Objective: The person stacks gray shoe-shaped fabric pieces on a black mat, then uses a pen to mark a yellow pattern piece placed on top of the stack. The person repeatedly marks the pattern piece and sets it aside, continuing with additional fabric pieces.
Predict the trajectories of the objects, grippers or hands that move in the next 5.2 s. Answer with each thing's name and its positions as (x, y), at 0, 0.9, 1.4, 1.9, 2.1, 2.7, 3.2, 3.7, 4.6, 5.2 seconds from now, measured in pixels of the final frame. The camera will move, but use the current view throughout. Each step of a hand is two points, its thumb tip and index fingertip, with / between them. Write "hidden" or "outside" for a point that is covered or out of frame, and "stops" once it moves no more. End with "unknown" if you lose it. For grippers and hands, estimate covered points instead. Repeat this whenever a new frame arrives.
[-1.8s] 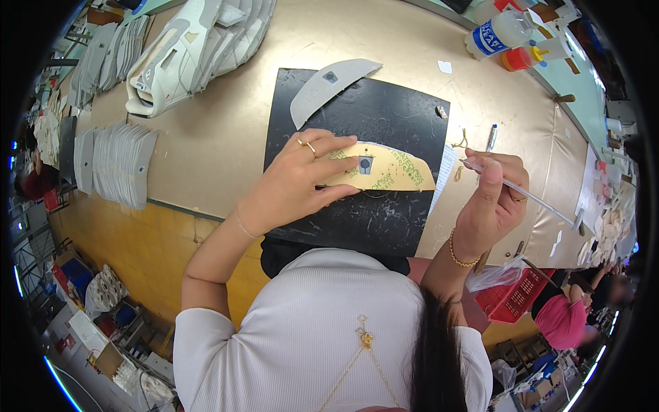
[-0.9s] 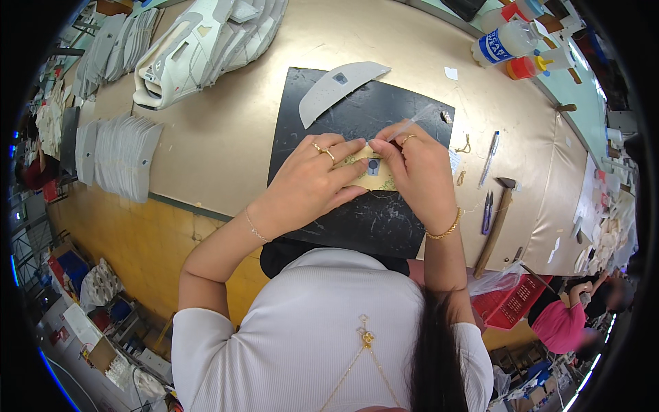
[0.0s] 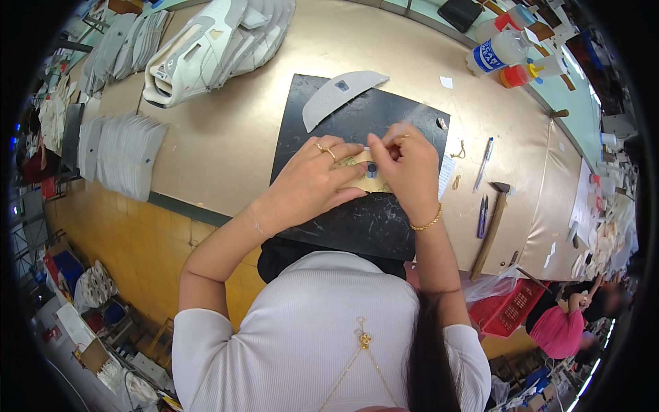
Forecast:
yellow pattern template: (375, 173) (384, 167) (383, 155) (386, 152) (386, 152) (385, 141) (364, 96) (379, 171) (375, 172) (373, 175)
clear marking pen: (408, 123) (518, 184) (459, 233) (386, 233) (388, 229) (376, 238) (374, 239) (376, 245) (417, 159) (394, 145)
gray fabric piece: hidden (390, 188) (389, 172) (392, 169) (393, 170) (395, 160) (375, 106) (347, 98) stops
left hand: (356, 194)/(361, 170) (360, 185)/(360, 148) (359, 175)/(347, 138) (361, 171)/(342, 136) (362, 174)/(343, 137) (357, 164)/(342, 128) (344, 120)/(337, 89) (352, 193)/(356, 167) (352, 193)/(356, 171) (354, 194)/(358, 173)
right hand: (373, 137)/(381, 145) (484, 160)/(480, 171) (419, 205)/(422, 196) (367, 219)/(369, 210) (367, 211)/(371, 206) (359, 218)/(360, 212) (358, 219)/(358, 215) (362, 227)/(359, 223) (382, 149)/(386, 153) (370, 152)/(379, 152)

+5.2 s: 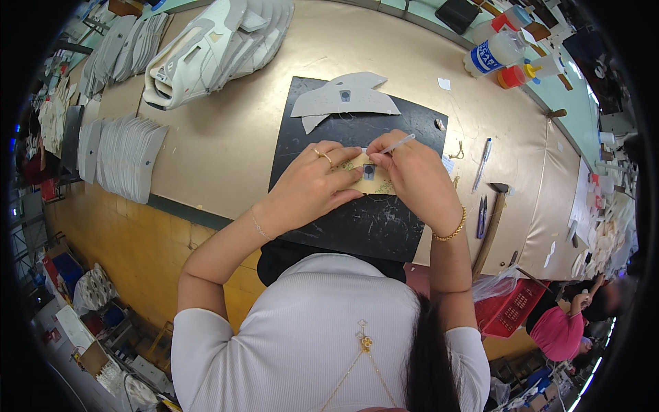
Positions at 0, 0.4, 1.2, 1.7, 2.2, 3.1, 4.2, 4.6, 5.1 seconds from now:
yellow pattern template: (373, 176) (372, 177) (369, 101) (385, 173) (384, 172) (378, 180) (379, 172) (376, 171) (373, 171)
clear marking pen: (393, 146) (388, 141) (519, 201) (504, 195) (451, 159) (397, 147) (509, 189) (498, 184) (424, 151)
left hand: (354, 196)/(358, 175) (353, 197)/(359, 175) (349, 123)/(347, 92) (360, 195)/(365, 172) (359, 192)/(365, 170) (360, 198)/(367, 178) (350, 192)/(358, 167) stops
right hand: (370, 154)/(379, 154) (364, 153)/(378, 155) (489, 176)/(482, 175) (470, 173)/(468, 173) (413, 154)/(414, 157) (374, 157)/(385, 159) (467, 165)/(470, 166) (451, 164)/(456, 167) (390, 153)/(389, 151)

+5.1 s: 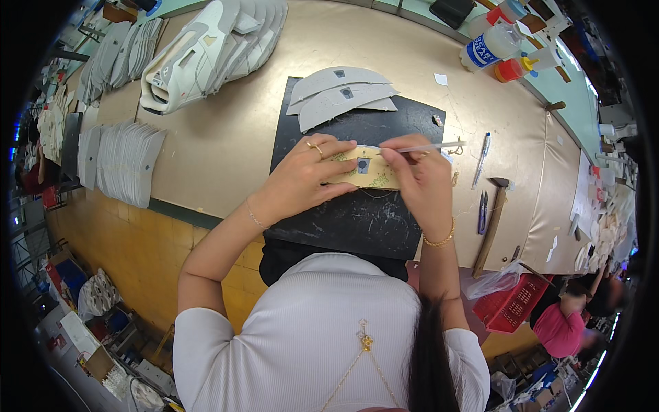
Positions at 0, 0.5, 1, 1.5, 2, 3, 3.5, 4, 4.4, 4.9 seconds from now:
yellow pattern template: (372, 169) (370, 170) (375, 171) (376, 171) (383, 145) (378, 169) (374, 170) (371, 171) (370, 171) (372, 147)
clear marking pen: (422, 147) (374, 145) (413, 149) (456, 155) (498, 163) (497, 177) (396, 135) (388, 128) (387, 136) (502, 164)
gray fabric piece: hidden hidden hidden hidden (379, 163) (336, 99) stops
left hand: (347, 189)/(352, 166) (355, 189)/(360, 165) (362, 187)/(363, 169) (361, 188)/(362, 168) (361, 167)/(357, 140) (352, 189)/(358, 166) (353, 190)/(360, 166) (354, 191)/(359, 169) (354, 191)/(359, 168) (349, 170)/(348, 142)
right hand: (387, 150)/(387, 148) (373, 148)/(372, 143) (375, 146)/(380, 147) (371, 146)/(382, 147) (472, 150)/(471, 155) (445, 164)/(451, 162) (379, 142)/(383, 140) (370, 144)/(376, 145) (366, 150)/(373, 147) (471, 147)/(467, 145)

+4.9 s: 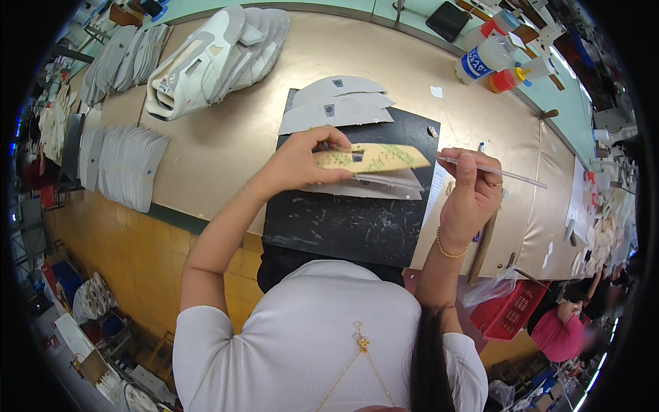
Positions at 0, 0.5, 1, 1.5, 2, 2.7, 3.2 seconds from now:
yellow pattern template: (369, 158) (366, 157) (366, 159) (355, 105) (367, 177) (366, 177) (360, 179)
clear marking pen: (492, 171) (384, 237) (374, 243) (375, 242) (461, 246) (452, 199) (381, 142)
gray fabric piece: (379, 177) (377, 174) (377, 176) (363, 118) (332, 108) stops
left hand: (346, 179)/(345, 152) (344, 179)/(334, 144) (344, 178)/(334, 143) (325, 130)/(313, 102) (342, 194)/(347, 168) (342, 198)/(348, 175) (343, 197)/(348, 178)
right hand: (463, 156)/(459, 154) (357, 215)/(367, 207) (352, 220)/(361, 216) (351, 221)/(358, 217) (431, 231)/(427, 212) (415, 187)/(410, 181) (361, 155)/(364, 150)

